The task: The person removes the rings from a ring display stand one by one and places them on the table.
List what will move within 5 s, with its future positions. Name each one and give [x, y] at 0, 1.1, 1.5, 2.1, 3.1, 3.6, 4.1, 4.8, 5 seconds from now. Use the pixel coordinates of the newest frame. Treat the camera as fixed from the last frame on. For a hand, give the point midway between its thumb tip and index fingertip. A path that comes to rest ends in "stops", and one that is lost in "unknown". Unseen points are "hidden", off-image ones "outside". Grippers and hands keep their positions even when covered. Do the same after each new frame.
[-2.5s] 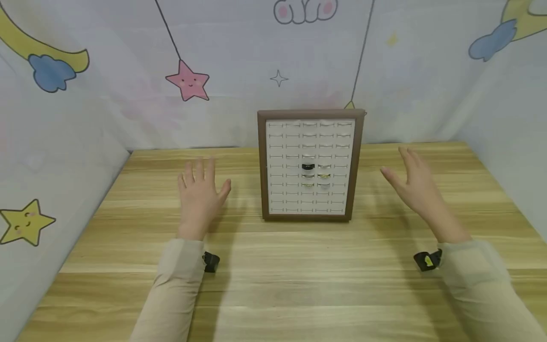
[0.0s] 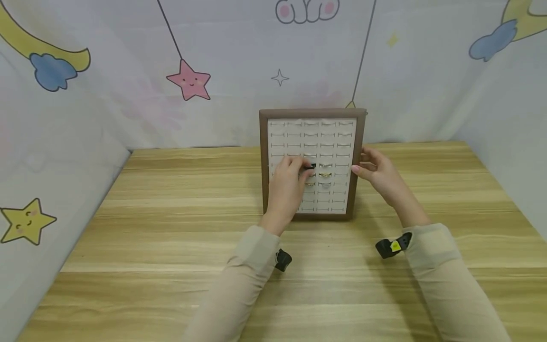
wide black ring: [311, 166] [284, 159] [235, 157] [199, 188] [198, 198] stops
left hand: [306, 169] [281, 161] [234, 156] [198, 186] [197, 196] [215, 171] [279, 168] [307, 176] [306, 177]

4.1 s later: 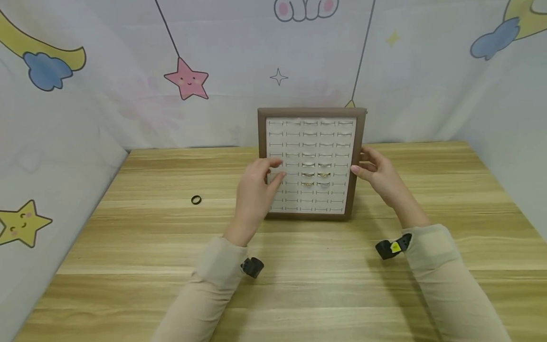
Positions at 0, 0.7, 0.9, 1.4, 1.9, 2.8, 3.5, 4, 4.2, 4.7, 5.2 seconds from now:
thin dark metal ring: [308, 175] [310, 174] [310, 174] [310, 175] [293, 169] [191, 183] [183, 204] stops
left hand: [278, 169] [307, 176] [306, 178] [306, 181] [289, 172] [190, 181] [182, 201] [182, 200] [182, 198] [200, 171] [265, 165]

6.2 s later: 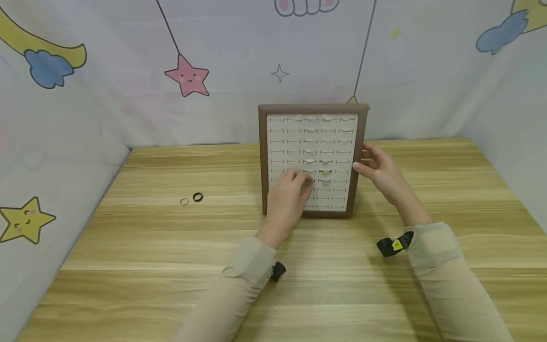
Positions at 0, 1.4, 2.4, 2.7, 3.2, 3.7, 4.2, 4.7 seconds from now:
gold ring: [310, 181] [241, 168] [173, 204] stops
left hand: [308, 185] [241, 168] [173, 200] [173, 201] [172, 197] [208, 159] [289, 158] [317, 165]

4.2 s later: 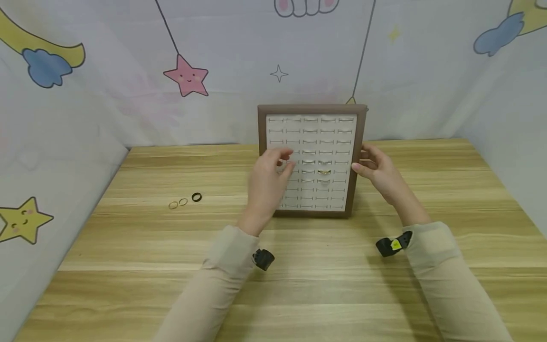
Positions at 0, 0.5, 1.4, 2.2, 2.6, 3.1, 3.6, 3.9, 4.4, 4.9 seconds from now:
thin silver ring: [324, 163] [324, 163] [326, 166] [292, 158] [245, 158] [188, 177] [163, 206] [163, 207] [163, 208] hidden
left hand: [289, 158] [316, 166] [320, 170] [290, 158] [245, 158] [188, 176] [162, 202] [162, 206] [162, 205] [184, 178]

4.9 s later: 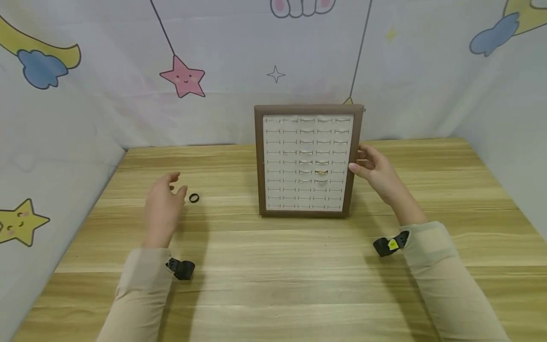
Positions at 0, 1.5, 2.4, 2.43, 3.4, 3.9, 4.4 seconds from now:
yellow gold ring: [321, 173] [323, 172] [323, 173] [323, 173] [253, 165] [178, 179] [150, 211]
left hand: [180, 180] [318, 174] [319, 179] [319, 179] [251, 165] [179, 178] [151, 207]

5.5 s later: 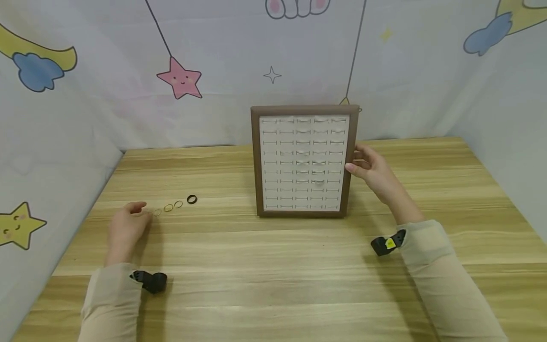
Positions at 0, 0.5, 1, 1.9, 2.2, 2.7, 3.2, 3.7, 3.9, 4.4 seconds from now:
bright silver ring: [318, 182] [318, 182] [318, 182] [318, 182] [318, 181] [319, 183] [319, 185] [308, 181] [294, 174] [224, 173]
left hand: [147, 207] [176, 172] [241, 158] [312, 184] [315, 185] [317, 186] [315, 188] [305, 187] [292, 180] [223, 173]

